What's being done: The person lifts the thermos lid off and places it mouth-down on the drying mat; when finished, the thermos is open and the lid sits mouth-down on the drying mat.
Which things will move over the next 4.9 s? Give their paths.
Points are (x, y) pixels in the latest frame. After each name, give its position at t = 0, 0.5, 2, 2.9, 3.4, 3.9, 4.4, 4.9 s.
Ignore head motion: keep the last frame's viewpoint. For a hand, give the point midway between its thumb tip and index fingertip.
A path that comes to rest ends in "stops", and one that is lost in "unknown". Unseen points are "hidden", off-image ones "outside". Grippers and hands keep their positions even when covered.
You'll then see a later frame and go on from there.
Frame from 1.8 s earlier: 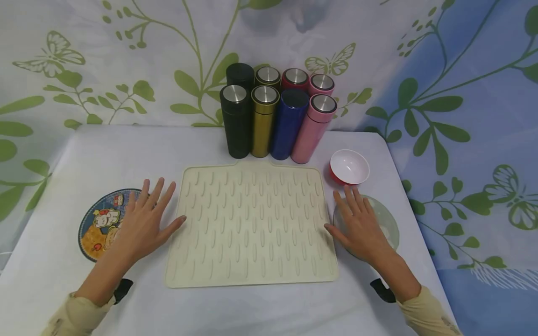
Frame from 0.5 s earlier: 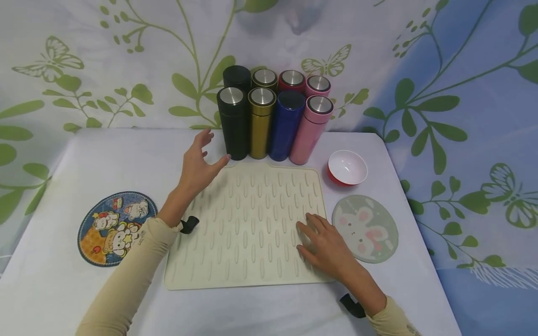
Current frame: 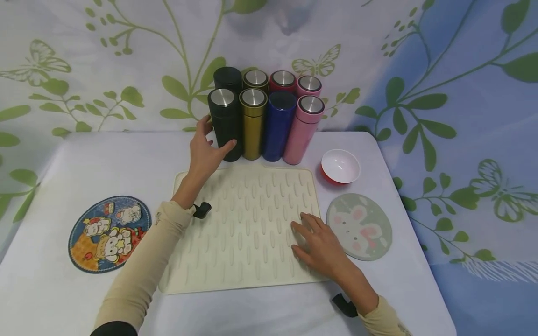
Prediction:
black thermos body: (227, 132) (226, 132) (212, 204) (216, 220) (213, 225) (207, 219) (204, 217) (206, 222)
black lid with silver top: (222, 101) (221, 102) (261, 194) (265, 212) (257, 219) (256, 207) (257, 208) (253, 214)
left hand: (226, 127) (229, 128) (227, 201) (232, 220) (230, 224) (226, 217) (223, 216) (224, 222)
right hand: (297, 236) (297, 236) (276, 196) (261, 210) (253, 225) (255, 208) (254, 208) (252, 218)

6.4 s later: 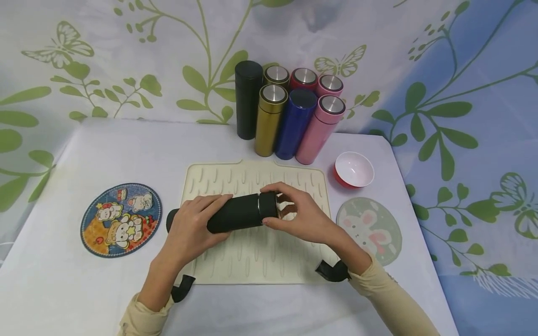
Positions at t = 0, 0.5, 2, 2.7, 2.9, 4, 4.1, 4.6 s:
black thermos body: (215, 215) (207, 211) (120, 183) (88, 141) (74, 126) (72, 100) stops
black lid with silver top: (269, 207) (274, 196) (211, 182) stops
left hand: (235, 216) (216, 212) (132, 177) (97, 138) (84, 123) (75, 94) stops
right hand: (265, 207) (269, 202) (211, 182) (251, 191) (267, 200) (302, 242) stops

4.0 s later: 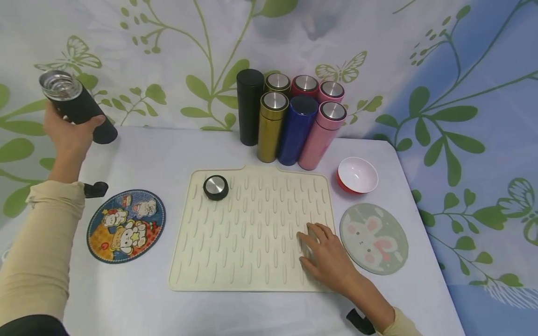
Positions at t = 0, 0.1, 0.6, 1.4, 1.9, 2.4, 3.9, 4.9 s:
black thermos body: (249, 115) (249, 115) (249, 115) (249, 115) (249, 115) (249, 115) (248, 119) (212, 125)
all-black thermos lid: (250, 80) (250, 80) (250, 80) (250, 80) (250, 80) (250, 80) (245, 86) (182, 98)
left hand: (84, 104) (84, 105) (87, 105) (80, 116) (138, 125) (214, 124) (249, 111) (218, 121)

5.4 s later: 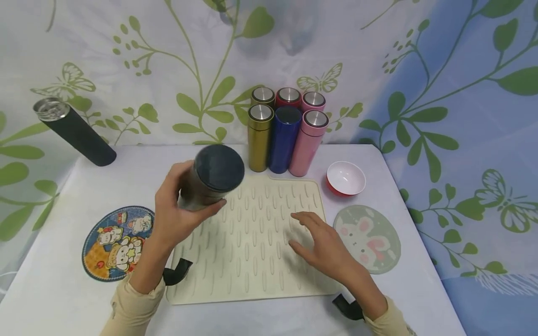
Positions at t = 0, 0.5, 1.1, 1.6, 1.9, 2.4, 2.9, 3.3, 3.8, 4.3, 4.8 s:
black thermos body: (199, 189) (214, 221) (213, 246) (212, 246) (212, 246) (211, 245) (207, 248) (198, 252) (182, 250) (154, 240) (151, 236)
all-black thermos lid: (218, 170) (269, 218) (263, 238) (265, 237) (264, 239) (264, 236) (260, 239) (249, 240) (244, 235) (225, 240) (206, 241)
left hand: (214, 183) (239, 222) (240, 242) (239, 244) (240, 244) (239, 244) (234, 246) (225, 247) (197, 246) (159, 238) (158, 234)
right hand: (293, 232) (271, 218) (255, 242) (259, 228) (257, 239) (259, 231) (255, 230) (245, 242) (244, 237) (224, 243) (204, 244)

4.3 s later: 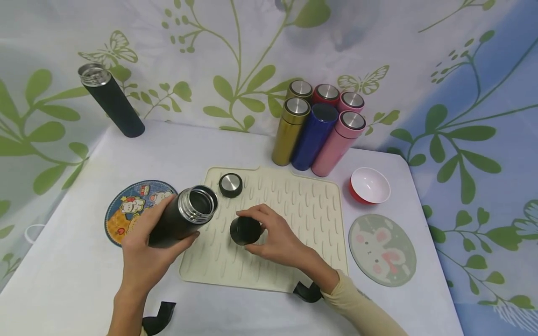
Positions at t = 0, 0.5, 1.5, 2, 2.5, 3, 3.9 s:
black thermos body: (181, 217) (177, 213) (178, 206) (154, 183) (135, 152) (106, 133) (99, 123)
all-black thermos lid: (245, 230) (225, 227) (220, 227) stops
left hand: (185, 216) (184, 213) (185, 210) (161, 184) (137, 150) (105, 127) (95, 117)
right hand: (244, 232) (223, 230) (236, 231) (313, 232) (321, 251) stops

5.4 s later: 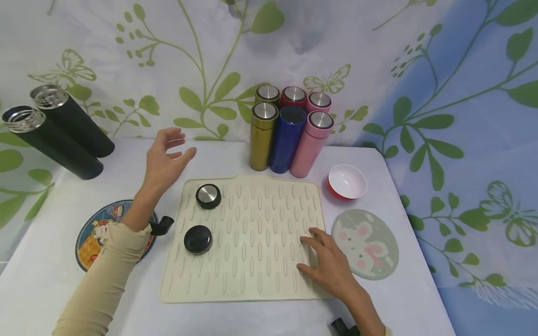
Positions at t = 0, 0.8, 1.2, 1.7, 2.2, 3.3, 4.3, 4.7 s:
gold thermos with silver-topped lid: (262, 137) (262, 137) (262, 137) (253, 140) (232, 133) (223, 188) (222, 204) (221, 208)
left hand: (188, 139) (262, 132) (266, 131) (257, 136) (237, 128) (239, 190) (239, 204) (236, 209)
right hand: (303, 255) (303, 254) (304, 254) (305, 256) (304, 256) (280, 213) (258, 205) (255, 209)

